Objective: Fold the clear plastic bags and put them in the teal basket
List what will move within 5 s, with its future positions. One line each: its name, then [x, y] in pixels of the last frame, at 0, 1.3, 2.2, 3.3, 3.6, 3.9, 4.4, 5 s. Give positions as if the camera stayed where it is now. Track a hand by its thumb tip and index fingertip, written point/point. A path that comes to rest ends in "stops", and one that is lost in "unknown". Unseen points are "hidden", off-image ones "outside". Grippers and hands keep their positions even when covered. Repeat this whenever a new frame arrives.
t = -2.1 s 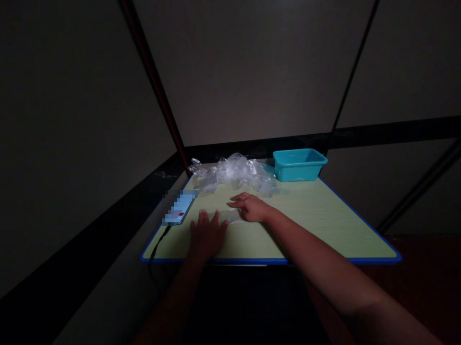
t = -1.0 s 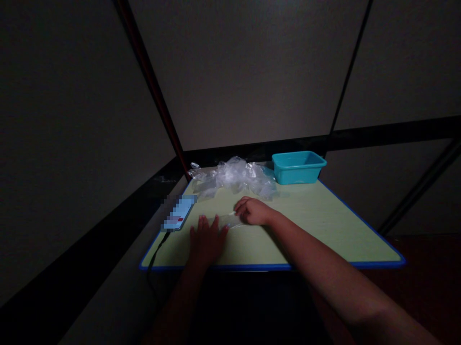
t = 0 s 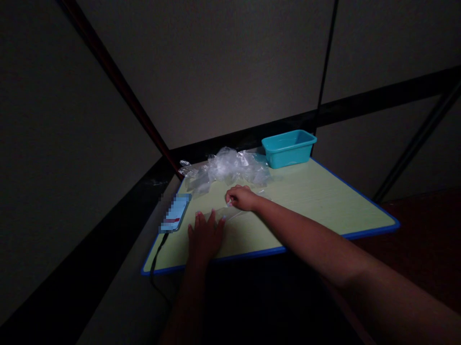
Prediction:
left hand: [222, 220]/[213, 212] [222, 222]/[212, 213] [223, 220]/[209, 213] [238, 205]/[229, 195] [228, 209]/[221, 202] [218, 212]/[207, 206] [226, 213]/[218, 202] [222, 211]/[205, 204]
right hand: [231, 203]/[228, 203] [234, 206]/[223, 200] [227, 220]/[218, 208] [231, 218]/[219, 203] [228, 217]/[222, 201] stops

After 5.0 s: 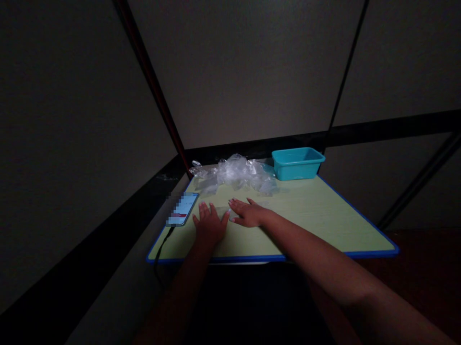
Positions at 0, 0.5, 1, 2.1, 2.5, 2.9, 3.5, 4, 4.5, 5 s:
left hand: [227, 213]/[211, 204] [233, 214]/[228, 204] [223, 210]/[207, 207] [228, 213]/[224, 203] [223, 212]/[207, 206] [228, 214]/[223, 206] [224, 213]/[211, 207] [225, 213]/[215, 203] [227, 216]/[226, 208] [224, 214]/[214, 207]

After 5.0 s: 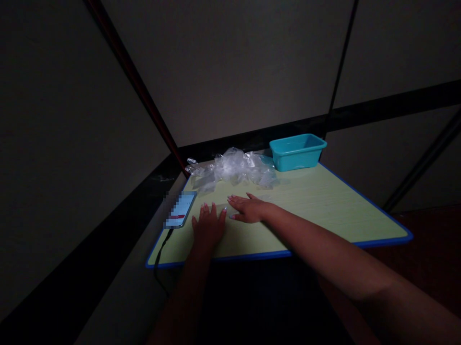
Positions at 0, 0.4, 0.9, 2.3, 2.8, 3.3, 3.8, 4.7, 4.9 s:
left hand: [223, 211]/[213, 205] [228, 214]/[223, 203] [221, 211]/[205, 205] [222, 210]/[209, 205] [224, 211]/[214, 204] [231, 214]/[228, 203] [229, 212]/[221, 200] [230, 212]/[224, 199] [231, 213]/[228, 202]

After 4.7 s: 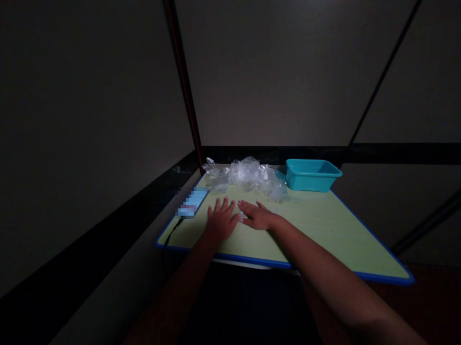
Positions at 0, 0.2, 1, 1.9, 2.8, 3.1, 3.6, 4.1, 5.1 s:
clear plastic bag: [240, 214] [240, 213] [238, 213] [252, 212] [251, 212] [250, 212] [249, 212] [251, 212] [248, 211]

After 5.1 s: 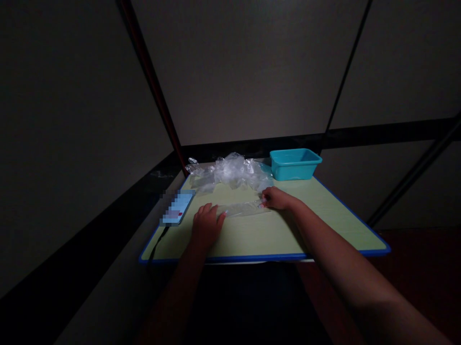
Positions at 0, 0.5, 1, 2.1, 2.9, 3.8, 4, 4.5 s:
left hand: [223, 213]/[219, 207] [219, 212]/[213, 208] [211, 204]/[211, 198] unknown

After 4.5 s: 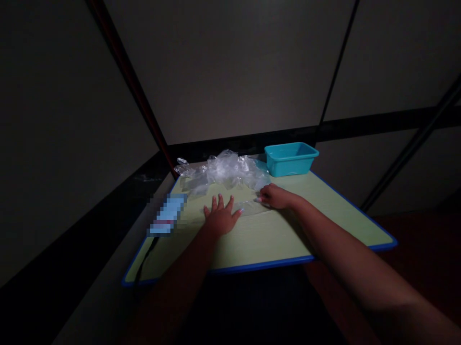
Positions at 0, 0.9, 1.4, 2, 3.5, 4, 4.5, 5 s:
right hand: [258, 200]/[264, 202] [258, 201]/[264, 201] [257, 199]/[264, 201] [260, 196]/[265, 203] [256, 188]/[253, 183] [259, 187]/[258, 182] [259, 188]/[258, 185] [263, 185]/[260, 182]

